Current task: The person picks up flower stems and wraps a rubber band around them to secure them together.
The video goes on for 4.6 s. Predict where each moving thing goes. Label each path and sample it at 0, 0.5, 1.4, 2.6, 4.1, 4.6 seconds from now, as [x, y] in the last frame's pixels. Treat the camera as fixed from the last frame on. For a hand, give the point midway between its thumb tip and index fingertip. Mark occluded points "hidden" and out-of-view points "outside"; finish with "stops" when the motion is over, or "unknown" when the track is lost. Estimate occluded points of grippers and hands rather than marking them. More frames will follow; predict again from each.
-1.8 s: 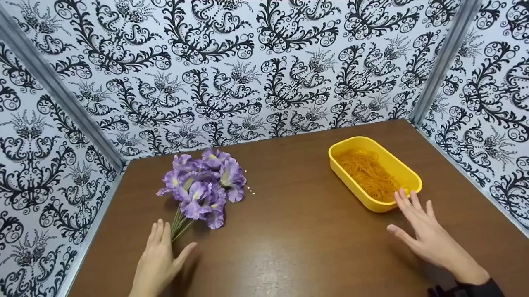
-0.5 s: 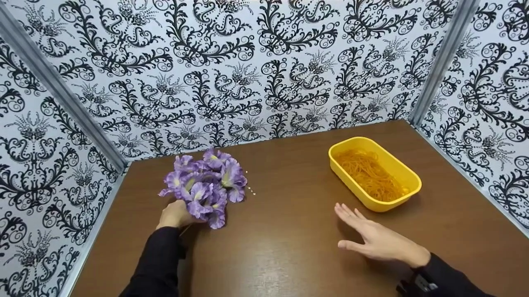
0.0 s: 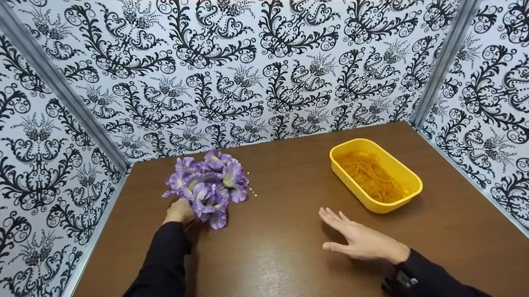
bunch of purple flowers: hidden hidden [205, 171] [215, 186] [223, 190] [217, 185]
right hand: [325, 231] [319, 237] [308, 232] [283, 226] [292, 223] [288, 222]

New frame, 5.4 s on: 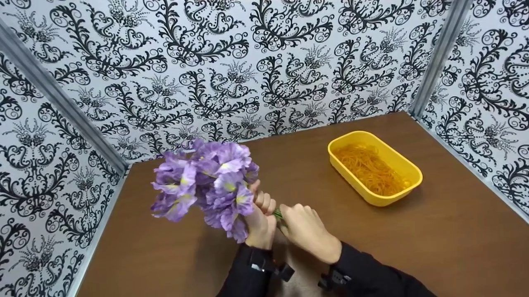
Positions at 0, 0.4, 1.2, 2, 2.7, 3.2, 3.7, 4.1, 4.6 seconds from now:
bunch of purple flowers: [217, 190] [206, 191] [199, 192] [182, 194] stops
left hand: [256, 192] [247, 184] [238, 193] [218, 193] stops
right hand: [286, 223] [291, 221] [289, 218] [342, 176] [374, 187] [376, 184] [372, 170] [376, 159] [369, 156]

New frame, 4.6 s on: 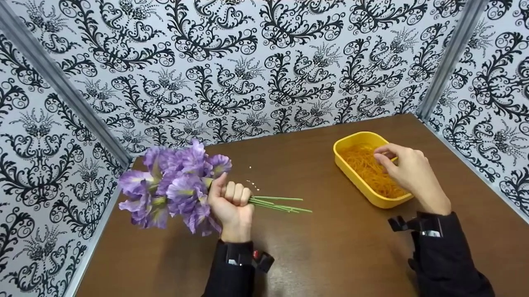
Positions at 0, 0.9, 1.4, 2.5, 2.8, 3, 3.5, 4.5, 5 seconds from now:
bunch of purple flowers: [188, 190] [196, 187] [199, 187] [228, 182] [229, 182] [227, 181] [206, 186] [208, 185] [218, 184]
yellow rubber band: hidden [319, 197] [319, 206] [304, 207] [303, 205] [300, 204] [284, 213] [294, 206] [297, 210]
left hand: [225, 189] [234, 189] [237, 190] [264, 195] [264, 195] [261, 195] [241, 193] [253, 195] [258, 200]
right hand: [376, 157] [330, 193] [324, 201] [309, 199] [308, 195] [303, 198] [283, 228] [302, 203] [295, 201]

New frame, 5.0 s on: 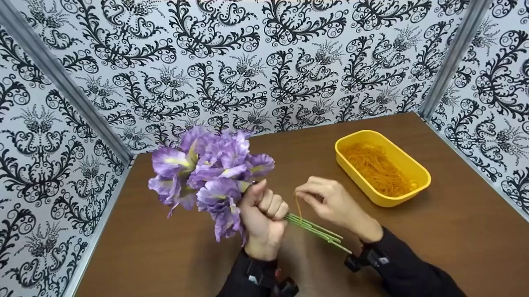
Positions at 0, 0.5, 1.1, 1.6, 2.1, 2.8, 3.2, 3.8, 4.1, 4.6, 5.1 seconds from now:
bunch of purple flowers: [220, 181] [194, 187] [187, 185] [213, 179] [213, 180] [184, 189] [185, 185] [185, 184] [210, 178] [209, 186] [182, 191]
yellow rubber band: [298, 208] [272, 221] [277, 222] [298, 212] [296, 224] [270, 214] [278, 212] [287, 212] [297, 214] [294, 217] [279, 213]
left hand: [260, 197] [234, 192] [235, 192] [261, 199] [253, 197] [230, 192] [238, 193] [243, 193] [261, 199] [249, 199] [237, 198]
right hand: [296, 199] [271, 249] [284, 244] [301, 203] [283, 223] [271, 240] [285, 230] [305, 215] [307, 198] [285, 213] [282, 237]

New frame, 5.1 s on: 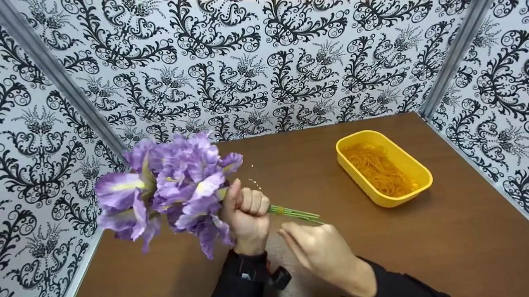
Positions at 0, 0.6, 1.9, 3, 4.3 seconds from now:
bunch of purple flowers: [184, 191] [188, 189] [195, 187] [212, 182] [234, 172]
yellow rubber band: [280, 214] [293, 217] [297, 223] stops
left hand: [239, 199] [243, 199] [241, 200] [251, 197] [267, 187]
right hand: [284, 237] [321, 221] [335, 235] [304, 224] [301, 238]

